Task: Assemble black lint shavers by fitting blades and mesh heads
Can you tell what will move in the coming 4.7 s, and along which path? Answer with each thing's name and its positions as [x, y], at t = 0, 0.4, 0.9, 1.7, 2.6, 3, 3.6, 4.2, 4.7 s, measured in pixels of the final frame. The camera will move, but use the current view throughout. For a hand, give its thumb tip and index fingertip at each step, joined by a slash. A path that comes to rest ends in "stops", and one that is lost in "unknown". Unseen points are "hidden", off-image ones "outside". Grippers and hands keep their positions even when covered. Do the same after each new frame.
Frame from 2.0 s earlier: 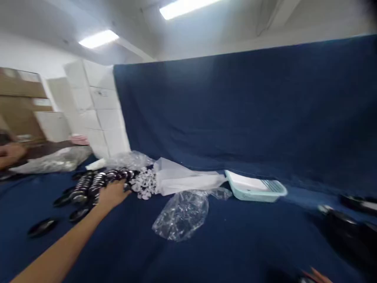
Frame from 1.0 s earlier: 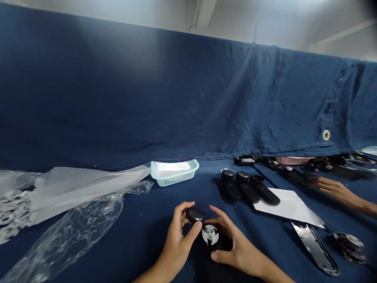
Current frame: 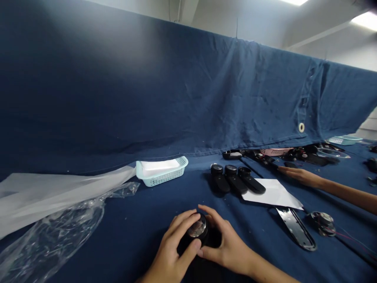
black lint shaver body: [200, 258] [202, 260] [201, 260] [227, 250] [220, 251] [215, 247] [172, 225] [178, 227] [178, 229]
round metal mesh head: [197, 226] [199, 229] [197, 227] [201, 228] [197, 240] [192, 223] [147, 215] [154, 216] [153, 219]
left hand: [197, 242]/[201, 220] [200, 243]/[204, 222] [199, 238]/[202, 220] [196, 241]/[207, 212] [202, 230]/[205, 216] [197, 249]/[194, 195] [145, 205]/[160, 187] [151, 224]/[161, 181] [156, 236]/[161, 181]
right hand: [200, 256]/[200, 208] [200, 253]/[200, 207] [200, 254]/[201, 206] [212, 224]/[204, 204] [214, 258]/[209, 244] [205, 228]/[201, 207] [162, 237]/[153, 208] [170, 240]/[160, 215] [167, 247]/[162, 216]

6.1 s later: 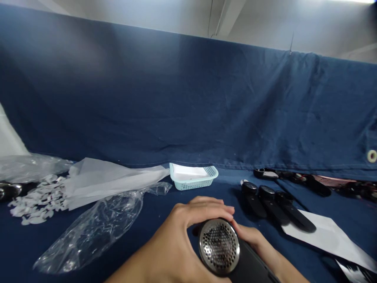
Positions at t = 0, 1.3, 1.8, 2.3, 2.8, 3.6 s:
black lint shaver body: [246, 266] [197, 281] outside [195, 272] outside [257, 254]
round metal mesh head: [219, 246] [177, 246] [178, 248] [176, 245] [177, 255] [241, 216]
left hand: outside/[238, 223] [178, 267]/[178, 226] [179, 268]/[181, 225] [176, 266]/[177, 227] [178, 281]/[179, 232] [186, 271]/[190, 244]
right hand: [233, 226]/[208, 219] [200, 275]/[196, 233] [202, 268]/[197, 234] [203, 253]/[194, 230] [200, 262]/[191, 236] [257, 231]/[240, 223]

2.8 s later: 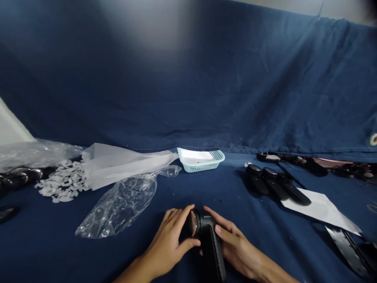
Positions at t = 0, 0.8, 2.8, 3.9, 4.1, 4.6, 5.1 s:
black lint shaver body: [212, 244] [261, 221] hidden [259, 240] [254, 236] [254, 230] [256, 233]
round metal mesh head: [194, 223] [247, 192] hidden [240, 226] [238, 219] [237, 206] [235, 208]
left hand: [197, 241]/[194, 206] [202, 234]/[204, 215] [199, 237]/[204, 217] [199, 239]/[203, 218] [199, 237]/[204, 216] [198, 237]/[205, 217] [196, 227]/[200, 210]
right hand: [216, 228]/[205, 209] [262, 204]/[247, 198] unknown

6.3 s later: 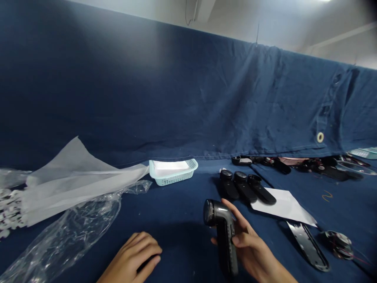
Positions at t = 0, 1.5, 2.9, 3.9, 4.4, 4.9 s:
black lint shaver body: [226, 234] [233, 231] [222, 260] [236, 270] [237, 273] [240, 275]
round metal mesh head: [209, 212] [209, 209] [204, 226] [221, 239] [223, 245] [231, 250]
left hand: [159, 257]/[163, 258] [159, 256]/[163, 253] [156, 247]/[158, 230] stops
right hand: [239, 245]/[225, 202] [238, 215]/[222, 221] [234, 252]/[210, 214] [228, 220]/[207, 224] [229, 221]/[211, 221] [233, 221]/[213, 221]

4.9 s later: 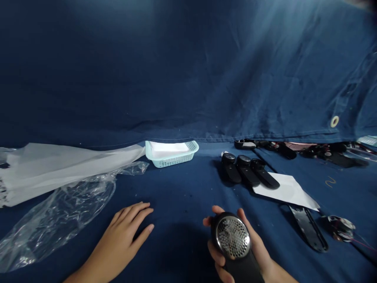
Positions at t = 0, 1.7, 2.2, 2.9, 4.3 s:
black lint shaver body: [243, 263] [230, 233] [218, 241] [221, 242] [217, 238]
round metal mesh head: [233, 237] [232, 230] [218, 236] [218, 235] [220, 230]
left hand: [151, 228]/[155, 211] [233, 229]/[234, 195] [233, 269]/[225, 214] [231, 267]/[226, 213] [225, 254]/[228, 211]
right hand: [237, 207]/[213, 206] [239, 206]/[208, 209] [224, 210]/[202, 215] [227, 223]/[210, 223] [220, 220]/[207, 217]

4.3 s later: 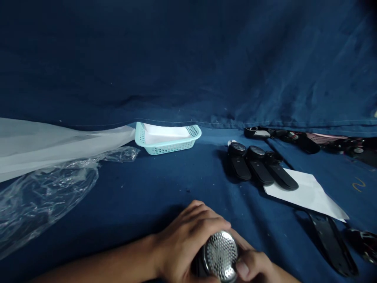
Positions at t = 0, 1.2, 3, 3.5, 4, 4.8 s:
black lint shaver body: [217, 269] hidden outside outside outside outside
round metal mesh head: [221, 256] hidden outside outside [158, 264] [201, 234]

